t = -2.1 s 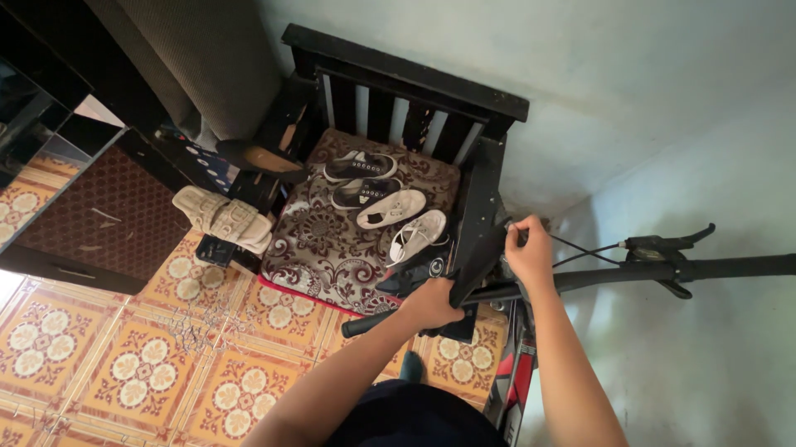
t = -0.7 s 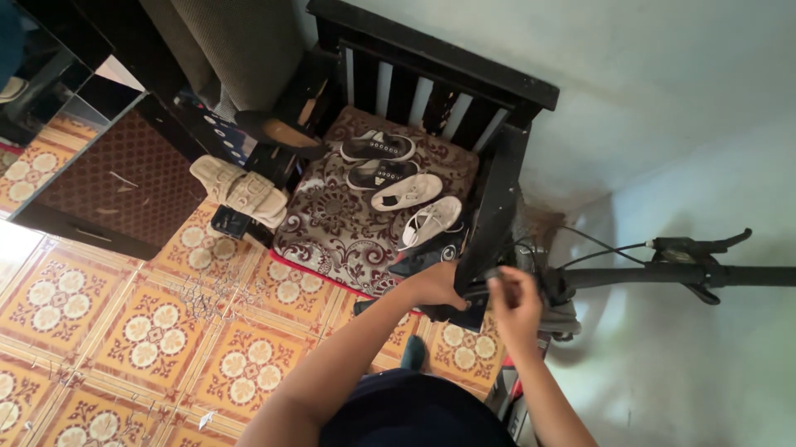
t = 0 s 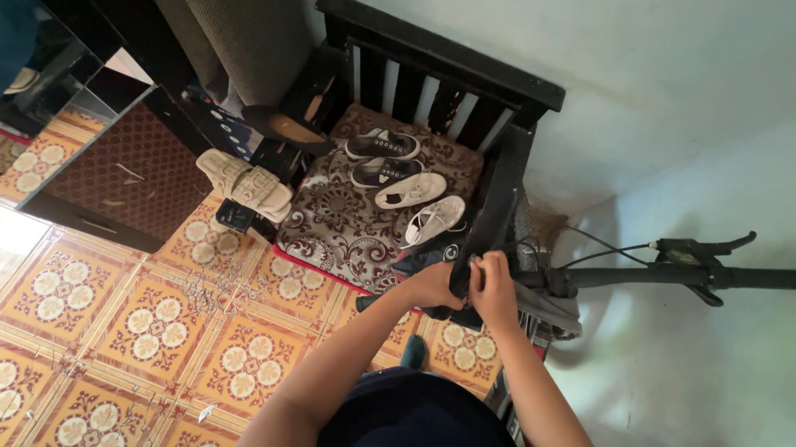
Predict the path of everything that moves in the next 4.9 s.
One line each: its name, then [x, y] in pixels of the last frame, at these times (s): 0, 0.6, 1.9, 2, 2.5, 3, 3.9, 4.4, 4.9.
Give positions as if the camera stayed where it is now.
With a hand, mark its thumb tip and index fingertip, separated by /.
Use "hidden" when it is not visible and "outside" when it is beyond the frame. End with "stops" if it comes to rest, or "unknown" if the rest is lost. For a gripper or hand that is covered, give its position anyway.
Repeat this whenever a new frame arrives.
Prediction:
black folding umbrella: [473, 258] [479, 257] [489, 252] [490, 251] [489, 256] [488, 256] [481, 246] stops
left hand: [462, 309]/[469, 285] [454, 312]/[461, 286] [481, 275]/[473, 269] [483, 274]/[474, 266] [477, 284]/[468, 272] stops
right hand: [473, 264]/[480, 264] [525, 209]/[534, 211] [483, 268]/[492, 270] [486, 260]/[495, 265] [516, 228]/[521, 230] [509, 233]/[513, 234] [492, 241]/[499, 244] [501, 219]/[502, 223] [504, 224]/[504, 223]

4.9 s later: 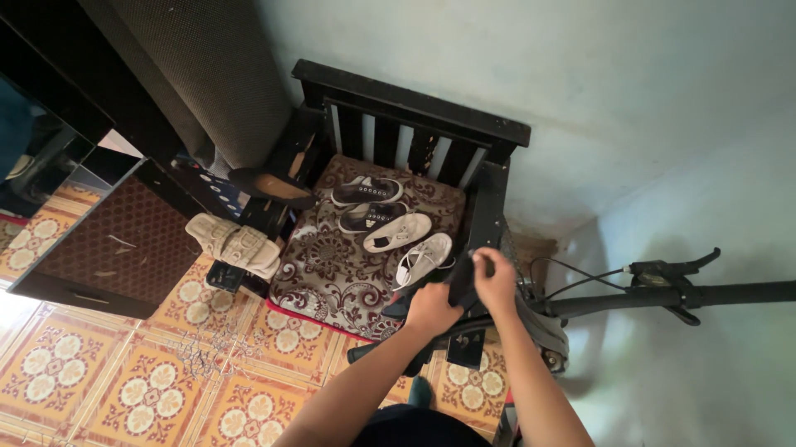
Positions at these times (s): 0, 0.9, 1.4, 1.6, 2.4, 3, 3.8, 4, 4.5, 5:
black folding umbrella: [461, 281] [442, 276] [469, 276] [471, 277] [483, 282] [477, 286] [481, 285] [478, 286] stops
left hand: [459, 309]/[447, 302] [440, 301]/[435, 290] [462, 305]/[460, 289] [466, 308]/[467, 286] [494, 301]/[486, 259] [484, 299]/[478, 265] [486, 301]/[482, 269] [486, 300]/[482, 269] [467, 292]/[469, 263] [479, 301]/[479, 272]
right hand: [478, 254]/[479, 252] [459, 287]/[458, 284] [542, 246]/[535, 236] [521, 261]/[518, 245] [512, 274]/[520, 274] [481, 279]/[530, 238] [504, 256]/[518, 260] [502, 262]/[511, 263] [465, 292]/[471, 290] [494, 256]/[505, 258]

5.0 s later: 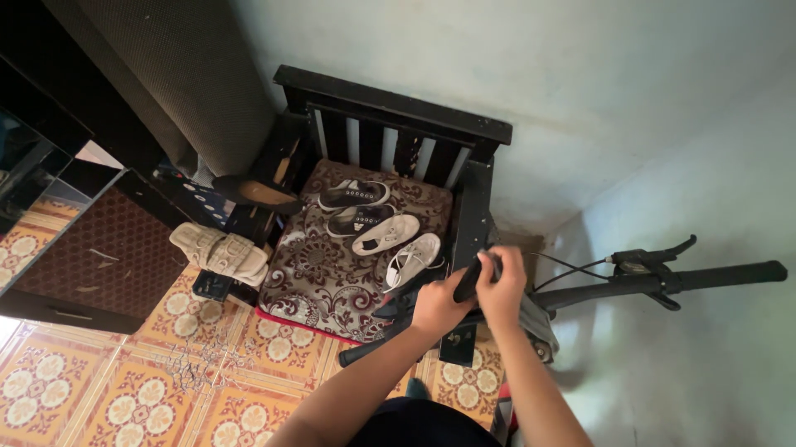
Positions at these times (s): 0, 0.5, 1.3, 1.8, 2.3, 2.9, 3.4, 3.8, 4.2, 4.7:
black folding umbrella: [466, 283] [473, 282] [476, 282] [476, 284] [476, 285] [463, 280] [466, 283] [470, 288] [478, 290] [492, 281]
left hand: [472, 298]/[470, 269] [476, 299]/[471, 271] [478, 300]/[473, 273] [477, 300]/[471, 273] [476, 303]/[471, 275] [470, 294]/[462, 268] [470, 295]/[464, 267] [471, 301]/[470, 272] [474, 306]/[477, 278] [502, 297]/[494, 268]
right hand: [483, 252]/[494, 254] [492, 241]/[496, 240] [491, 250]/[500, 244] [495, 246]/[489, 256] [512, 248]/[492, 254] [470, 256]/[475, 230] [473, 251]/[485, 240] [487, 246]/[489, 249] [506, 246]/[496, 258] [524, 241]/[503, 247]

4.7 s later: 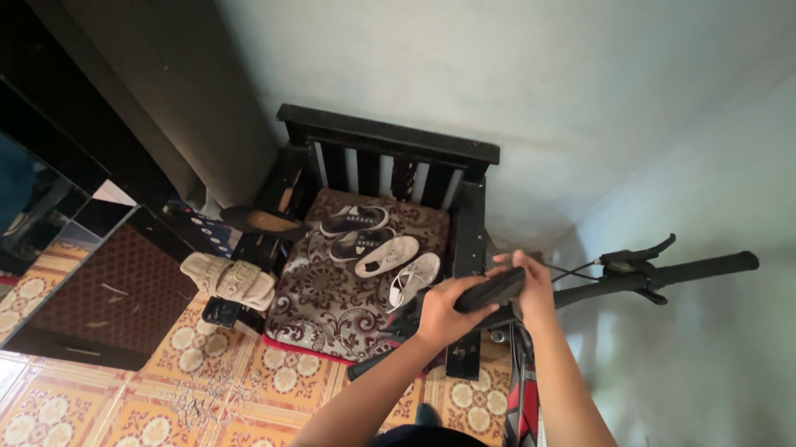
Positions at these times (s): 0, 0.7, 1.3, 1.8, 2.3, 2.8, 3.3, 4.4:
black folding umbrella: [485, 294] [500, 288] [485, 278] [492, 286] [490, 289] [500, 297] [498, 305] [495, 308]
left hand: [495, 309]/[485, 280] [503, 296]/[508, 256] [479, 294]/[492, 244] [496, 299]/[501, 258] [501, 307]/[502, 269] [506, 310]/[506, 285] [496, 313]/[507, 294] [485, 322]/[497, 310]
right hand: [513, 255]/[494, 262] [532, 268]/[538, 265] [477, 293]/[483, 290] [512, 262]/[515, 261] [508, 257]/[507, 259] [505, 278]/[510, 275] [473, 308]/[478, 303] [477, 310]/[482, 309]

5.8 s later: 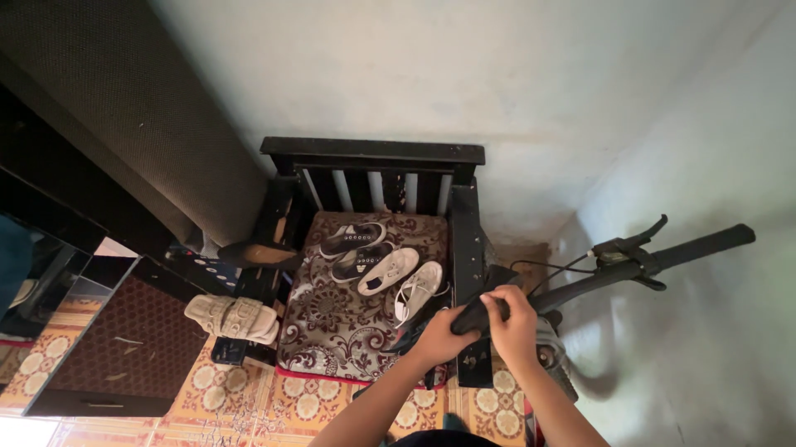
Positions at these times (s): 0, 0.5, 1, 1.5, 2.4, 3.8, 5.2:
black folding umbrella: [476, 313] [484, 307] [479, 303] [461, 319] [535, 287] [578, 289] [571, 294]
left hand: [477, 337]/[479, 311] [463, 332]/[470, 312] [462, 339]/[472, 292] [449, 347]/[462, 303] [514, 341]/[508, 304] [552, 335]/[547, 309] [540, 348]/[543, 319]
right hand: [486, 295]/[495, 295] [445, 327]/[450, 323] [449, 318]/[455, 315] [468, 295]/[475, 297] [518, 281]/[525, 279] [555, 308]/[564, 318] [593, 285]/[600, 301]

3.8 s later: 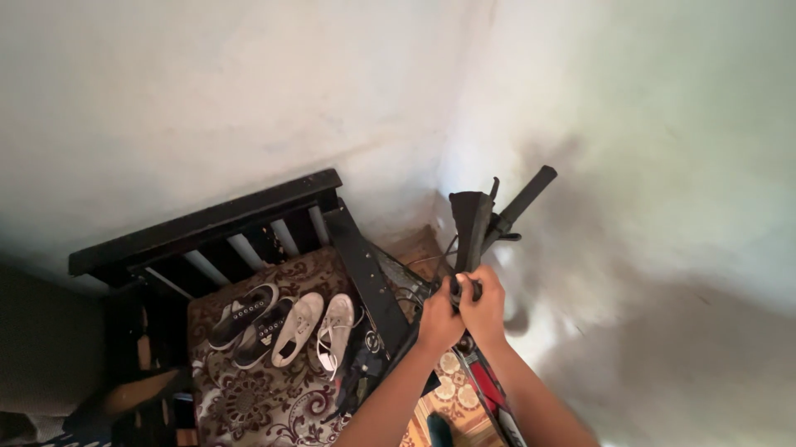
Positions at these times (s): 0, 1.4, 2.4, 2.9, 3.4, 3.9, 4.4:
left hand: [469, 298]/[455, 278] [466, 314]/[456, 288] [468, 292]/[457, 281] [461, 309]/[450, 279] [461, 313]/[451, 279] [459, 310]/[454, 280] [459, 304]/[455, 280]
right hand: [460, 275]/[471, 279] [478, 240]/[489, 250] [456, 286]/[464, 286] [467, 241]/[478, 242] [480, 197]/[485, 200] [473, 203]/[480, 207] [457, 244]/[466, 250]

